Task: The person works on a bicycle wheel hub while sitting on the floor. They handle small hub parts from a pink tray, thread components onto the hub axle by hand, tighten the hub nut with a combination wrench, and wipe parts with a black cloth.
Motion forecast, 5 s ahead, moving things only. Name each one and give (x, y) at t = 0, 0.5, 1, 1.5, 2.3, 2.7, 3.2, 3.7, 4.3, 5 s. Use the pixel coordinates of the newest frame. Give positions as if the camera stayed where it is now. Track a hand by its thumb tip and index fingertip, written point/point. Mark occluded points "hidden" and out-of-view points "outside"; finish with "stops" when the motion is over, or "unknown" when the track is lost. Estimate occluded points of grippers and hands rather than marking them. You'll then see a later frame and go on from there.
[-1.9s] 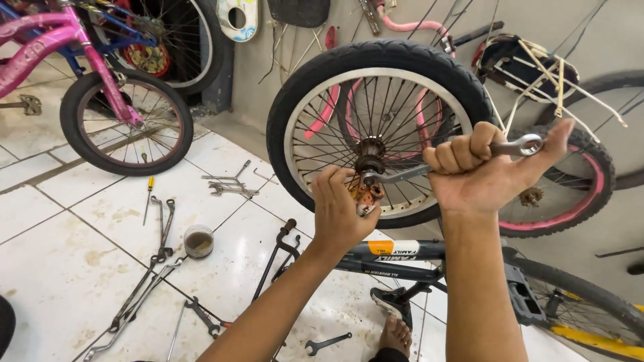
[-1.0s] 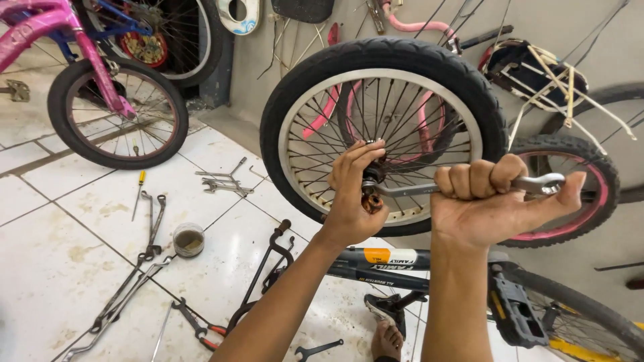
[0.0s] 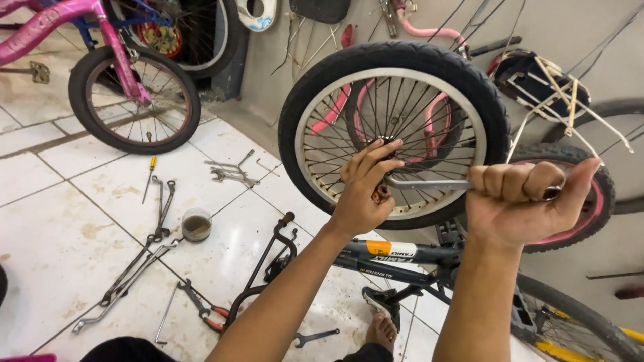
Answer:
long silver offset ring wrench: (471, 185) (468, 191) (467, 195) (466, 193) (462, 242) (464, 215) (452, 215) (469, 198) (467, 164) (466, 193)
left hand: (386, 198)/(401, 167) (387, 198)/(391, 183) (385, 199)/(393, 167) (388, 201)/(391, 163) (386, 208)/(390, 161) (380, 188)/(387, 175) (366, 177)/(374, 167) (368, 185)/(381, 173) (365, 183)/(375, 176) (365, 183)/(378, 178)
right hand: (593, 167)/(534, 206) (571, 177)/(527, 212) (576, 192)/(529, 222) (462, 170)/(431, 182) (410, 196)/(410, 231) (415, 185)/(411, 217) (423, 190)/(413, 206) (399, 186)/(411, 185) (504, 154)/(444, 126) (552, 164)/(551, 161)

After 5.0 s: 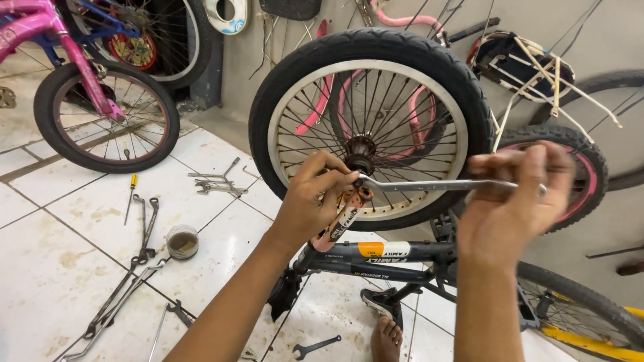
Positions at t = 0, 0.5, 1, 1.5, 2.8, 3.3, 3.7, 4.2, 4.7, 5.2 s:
long silver offset ring wrench: (451, 185) (442, 185) (457, 186) (458, 184) (459, 193) (457, 190) (451, 186) (448, 160) (443, 149) (441, 148)
left hand: (345, 184)/(358, 178) (355, 195)/(358, 177) (374, 202)/(380, 179) (372, 200)/(373, 186) (377, 197)/(380, 182) (375, 198)/(378, 177) (381, 200)/(374, 166) (370, 201)/(367, 176) (372, 193)/(365, 167) (379, 189)/(364, 164)
right hand: (539, 147)/(538, 143) (414, 170)/(443, 179) (438, 166)/(459, 172) (567, 137)/(547, 150) (555, 177)/(531, 215) (552, 171)/(527, 212) (391, 165)/(379, 173) (383, 158)/(378, 173) (382, 147)/(379, 157) (588, 92)/(508, 127)

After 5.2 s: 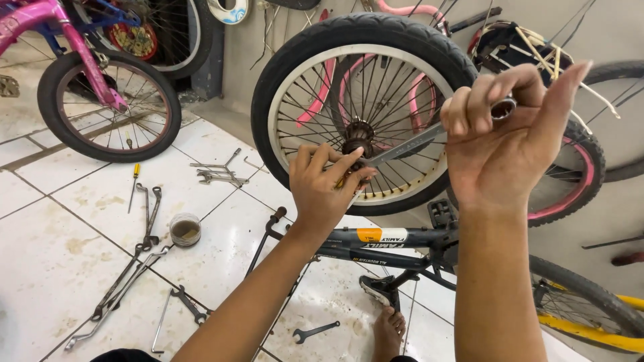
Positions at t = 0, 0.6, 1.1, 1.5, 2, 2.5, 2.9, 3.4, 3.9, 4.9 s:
long silver offset ring wrench: (435, 133) (424, 140) (432, 131) (430, 134) (403, 136) (318, 195) (330, 202) (365, 243) (365, 245) (350, 254)
left hand: (375, 175)/(361, 151) (341, 168)/(363, 155) (346, 174)/(355, 159) (347, 174)/(356, 158) (345, 195)/(342, 169) (294, 208)/(289, 213) (302, 214)/(295, 220) (337, 191)/(340, 193) (352, 193)/(360, 194) (337, 192)/(342, 199)
right hand: (575, 76)/(500, 111) (533, 90)/(465, 131) (429, 123)/(403, 162) (407, 121)/(395, 159) (372, 125)/(364, 169) (326, 216)/(317, 195) (352, 258)/(375, 265) (397, 227)/(401, 233) (408, 224)/(407, 228) (387, 210)/(395, 213)

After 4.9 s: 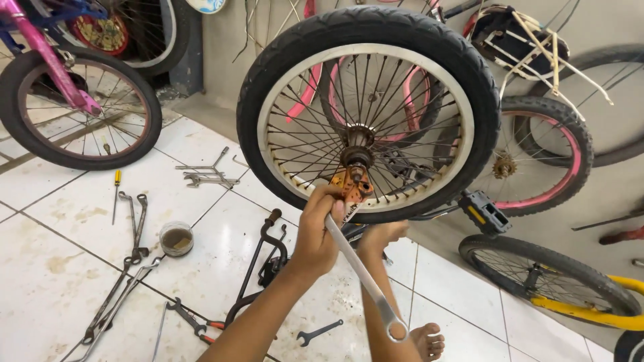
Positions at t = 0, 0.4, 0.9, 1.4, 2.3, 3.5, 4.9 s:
long silver offset ring wrench: (357, 265) (296, 244) (271, 253) (219, 254) (192, 250) (107, 305) (130, 286)
black Family bicycle with orange fork and front wheel: (367, 186) (365, 181) (368, 181) (358, 175) (339, 174) (321, 211) (321, 211)
clear plastic cup of brown fluid: (176, 239) (176, 239) (176, 239) (176, 239) (176, 239) (163, 247) (169, 295)
left hand: (340, 201)/(344, 207) (274, 187)/(277, 199) (248, 192)/(251, 207) (206, 197)/(217, 210) (206, 187)/(230, 186) (87, 283)/(91, 304) (166, 287)/(153, 320)
right hand: (385, 206)/(392, 208) (325, 246)/(336, 219) (310, 227)/(312, 237) (304, 225)/(305, 201) (307, 225)/(305, 221) (182, 251)/(192, 250) (201, 291)/(201, 283)

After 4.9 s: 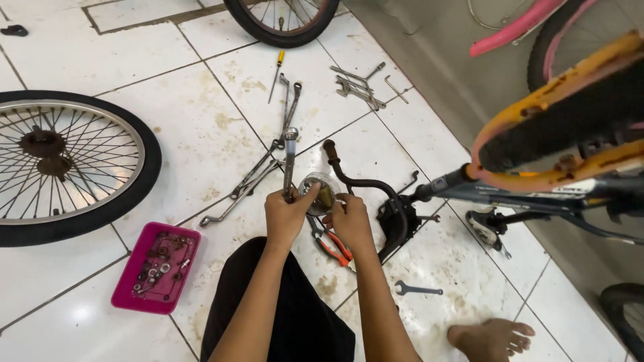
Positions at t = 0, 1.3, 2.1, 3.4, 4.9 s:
long silver offset ring wrench: (289, 171) (411, 242) (458, 296) outside outside
clear plastic cup of brown fluid: (318, 195) (467, 291) (530, 351) outside outside
black cloth: (399, 221) (399, 221) (495, 313) outside outside
left hand: (316, 187)/(298, 211) (397, 262)/(386, 276) (444, 306)/(436, 314) outside outside
right hand: (337, 203)/(334, 195) (405, 244)/(418, 225) (498, 309)/(499, 303) outside outside

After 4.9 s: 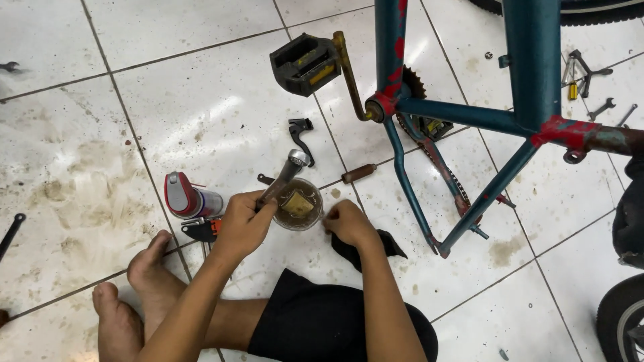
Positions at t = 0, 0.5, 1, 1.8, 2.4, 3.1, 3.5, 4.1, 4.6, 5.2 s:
long silver offset ring wrench: (277, 186) (308, 191) (342, 192) (305, 179) (300, 185) (319, 182) stops
clear plastic cup of brown fluid: (297, 205) (323, 209) (353, 203) (366, 202) stops
black cloth: (367, 248) (364, 241) (379, 243) (393, 250) (388, 269) (374, 230) (361, 229) (362, 246) (357, 234) (359, 246)
left hand: (274, 202)/(277, 212) (300, 208)/(304, 219) (328, 206)/(329, 215) (290, 197)/(283, 221) (282, 201)/(273, 213) (359, 240)/(353, 197) (356, 250)/(344, 221) (343, 251)/(354, 236) (323, 229)/(322, 211) (314, 235)/(306, 228)
right hand: (324, 223)/(333, 218) (341, 203)/(357, 222) (357, 221)/(367, 218) (370, 212)/(397, 236) (362, 235)/(384, 247) (385, 191)/(384, 202) (374, 237)/(373, 203) (375, 241)/(386, 243) (384, 238)/(399, 238) (363, 236)/(369, 233)

